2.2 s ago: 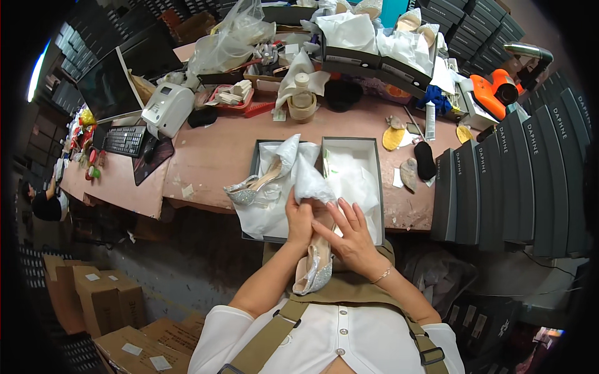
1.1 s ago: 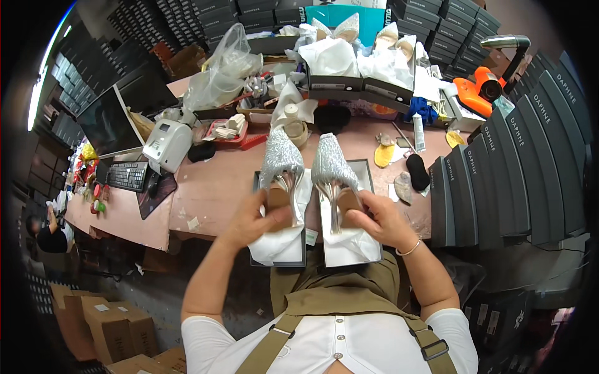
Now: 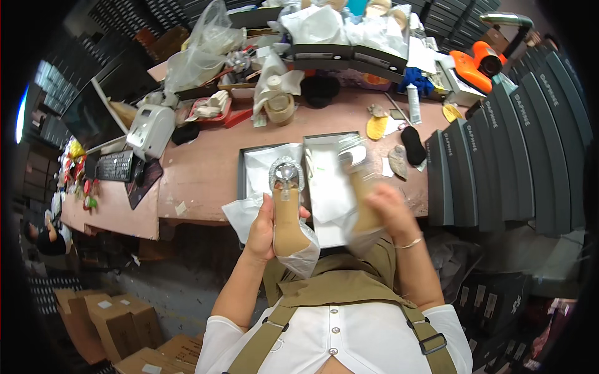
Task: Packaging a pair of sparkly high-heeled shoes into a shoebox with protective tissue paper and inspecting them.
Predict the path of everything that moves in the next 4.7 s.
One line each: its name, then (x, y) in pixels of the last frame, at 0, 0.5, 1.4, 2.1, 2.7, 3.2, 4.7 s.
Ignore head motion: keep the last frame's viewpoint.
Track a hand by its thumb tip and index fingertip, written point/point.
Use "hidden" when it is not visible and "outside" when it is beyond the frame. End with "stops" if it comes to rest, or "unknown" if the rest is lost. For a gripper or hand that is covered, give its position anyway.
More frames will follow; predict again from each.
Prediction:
sparkly silver high-heeled shoe: (360, 196) (391, 181) stops
sparkly silver high-heeled shoe: (289, 217) (335, 250) (430, 200) (380, 221) (386, 214) hidden hidden
white shoe wrapping bag: (329, 191) (329, 191) (337, 96) (350, 186) (364, 186) (373, 190) (314, 181)
left hand: (263, 194)/(298, 196) (305, 259)/(315, 247) (345, 97)/(333, 110) (315, 190)/(328, 172) (356, 198)/(364, 188) (379, 266)/(397, 260) (299, 212)/(279, 188)
right hand: (368, 194)/(359, 192) (354, 260)/(331, 230) (454, 275)/(435, 222) (411, 260)/(387, 229) (420, 242)/(386, 216) (370, 217)/(370, 185) (360, 216)/(359, 204)

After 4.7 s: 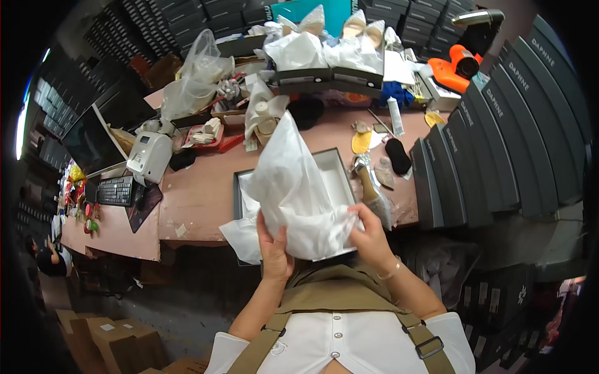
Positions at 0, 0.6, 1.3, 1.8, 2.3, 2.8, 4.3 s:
sparkly silver high-heeled shoe: (371, 191) (371, 191) (371, 191) (371, 191) (371, 191) (368, 183) (360, 216)
white shoe wrapping bag: (298, 196) (421, 202) (318, 189) (310, 201) (328, 237) stops
white shoe wrapping bag: (244, 226) (244, 226) (244, 226) (244, 226) (258, 213) (304, 183) (333, 183)
left hand: (287, 226)/(269, 207) (323, 227)/(339, 213) (296, 153)/(291, 147) (321, 228)/(328, 222) (255, 170)/(257, 170) (329, 210)/(329, 200) (295, 209)/(300, 187)
right hand: (344, 225)/(342, 214) (438, 214)/(412, 198) (326, 238)/(332, 225) (328, 238)/(337, 212) (339, 209)/(350, 196) (381, 212)/(379, 196) (412, 216)/(380, 214)

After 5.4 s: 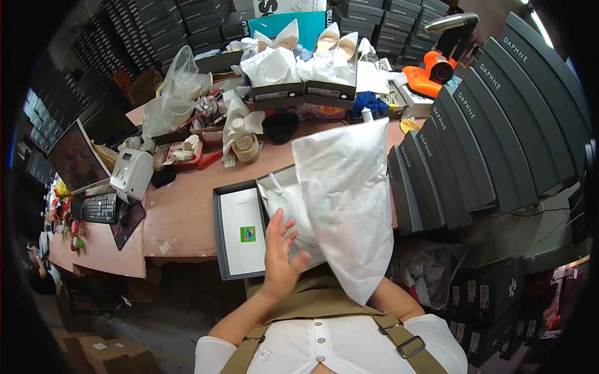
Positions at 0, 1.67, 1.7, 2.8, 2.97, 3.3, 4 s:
gray shoebox with white interior: (290, 217) (290, 217) (290, 217) (301, 220) (302, 223) (324, 178) hidden
gray DAPHNE shoebox lid: (242, 230) (314, 200) (321, 200) (294, 219) (292, 220) (278, 153) (570, 281)
white shoe wrapping bag: (348, 208) (269, 203) (269, 203) hidden hidden hidden hidden
left hand: (310, 254)/(280, 213) (281, 252)/(283, 247) (288, 248)/(289, 241) (273, 236)/(272, 230) (271, 228)/(278, 227) (233, 197)/(258, 177) (396, 228)/(423, 185)
right hand: (318, 244)/(323, 216) (351, 208)/(342, 209) (358, 204)/(347, 208) (322, 228)/(325, 222) (318, 230)/(321, 221) (384, 259)/(386, 187) unknown

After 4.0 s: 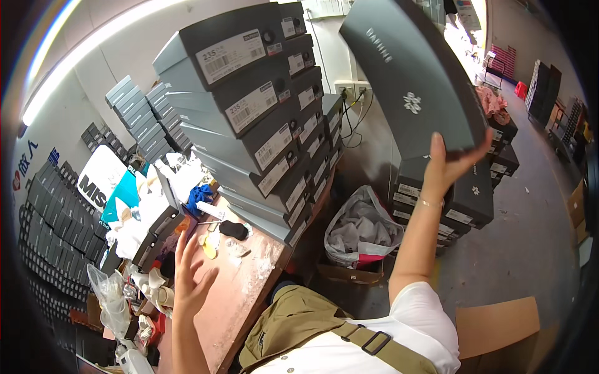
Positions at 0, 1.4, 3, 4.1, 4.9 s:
gray shoebox with white interior: (421, 84) (347, 90) hidden hidden hidden
gray DAPHNE shoebox lid: (412, 79) (348, 83) hidden hidden hidden
gray shoebox with white interior: (161, 210) (161, 210) hidden (179, 303) (172, 338)
sparkly silver high-heeled shoe: (154, 180) (154, 180) hidden (173, 283) (171, 319)
sparkly silver high-heeled shoe: (142, 187) (142, 187) hidden (169, 294) (168, 328)
crumpled white wrapping bags: (150, 208) (150, 208) hidden (194, 319) (195, 348)
left hand: (215, 270)/(195, 237) (237, 306)/(223, 291) (243, 309)/(233, 298) (206, 330)/(199, 324) (244, 353)/(230, 348)
right hand: (438, 132)/(491, 128) (366, 78)/(383, 77) unknown

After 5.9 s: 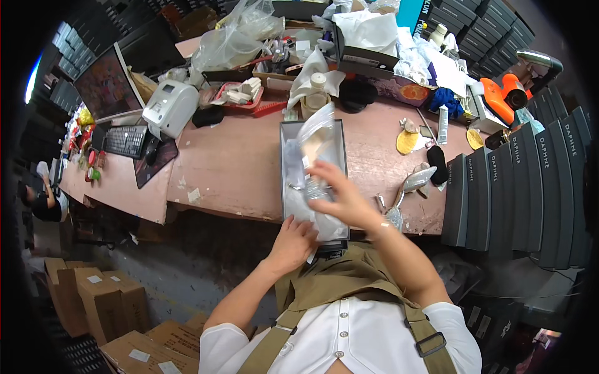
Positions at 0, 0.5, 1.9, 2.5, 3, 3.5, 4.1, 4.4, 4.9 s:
sparkly silver high-heeled shoe: (316, 154) (384, 163) stops
translucent tissue paper sheet: (296, 166) (296, 166) (319, 199) (361, 219) (445, 169) (459, 144) (449, 182) (438, 179) (424, 173)
translucent tissue paper sheet: hidden hidden hidden hidden (312, 146) (298, 163) (293, 140) (294, 174) (332, 177)
crumpled white wrapping bags: (314, 217) (324, 223) (334, 206) stops
left hand: (316, 244)/(313, 233) (310, 238)/(304, 232) (280, 162)/(282, 151) (307, 198)/(316, 194) (259, 151)/(263, 137) (237, 162)/(246, 153) (265, 113)/(263, 105) (292, 158)/(292, 144) (376, 235)/(382, 226)
right hand: (317, 204)/(312, 170) (341, 187)/(341, 164) (399, 248)/(401, 234) (389, 197)/(382, 200) (480, 196)/(477, 189) (473, 184)/(469, 176) (483, 187)/(476, 179) (471, 181)/(463, 181) (462, 172)/(454, 170)

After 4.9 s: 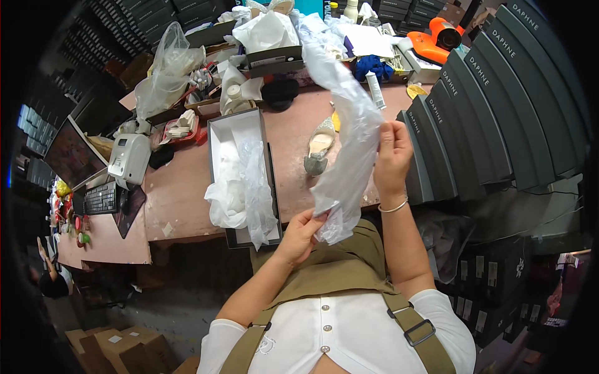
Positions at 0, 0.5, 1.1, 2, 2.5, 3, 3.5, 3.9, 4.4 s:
translucent tissue paper sheet: (346, 140) (356, 164) (314, 205) (328, 239) (339, 238) (337, 238) (311, 226) (317, 217) (323, 222)
left hand: (324, 215)/(330, 205) (300, 199)/(317, 186) (256, 196)/(249, 183) (263, 252)/(265, 239) (262, 246)/(268, 234) (257, 231)/(271, 229) (243, 212)/(245, 207) (236, 195)/(240, 198) (254, 219)/(279, 200)
right hand: (383, 125)/(376, 126) (390, 149)/(381, 157) (367, 224)/(355, 200) (393, 212)/(394, 210) (413, 217)/(413, 208) (405, 251)/(405, 231) (375, 254)/(375, 254) (410, 267)/(410, 265) (356, 222)/(353, 206)

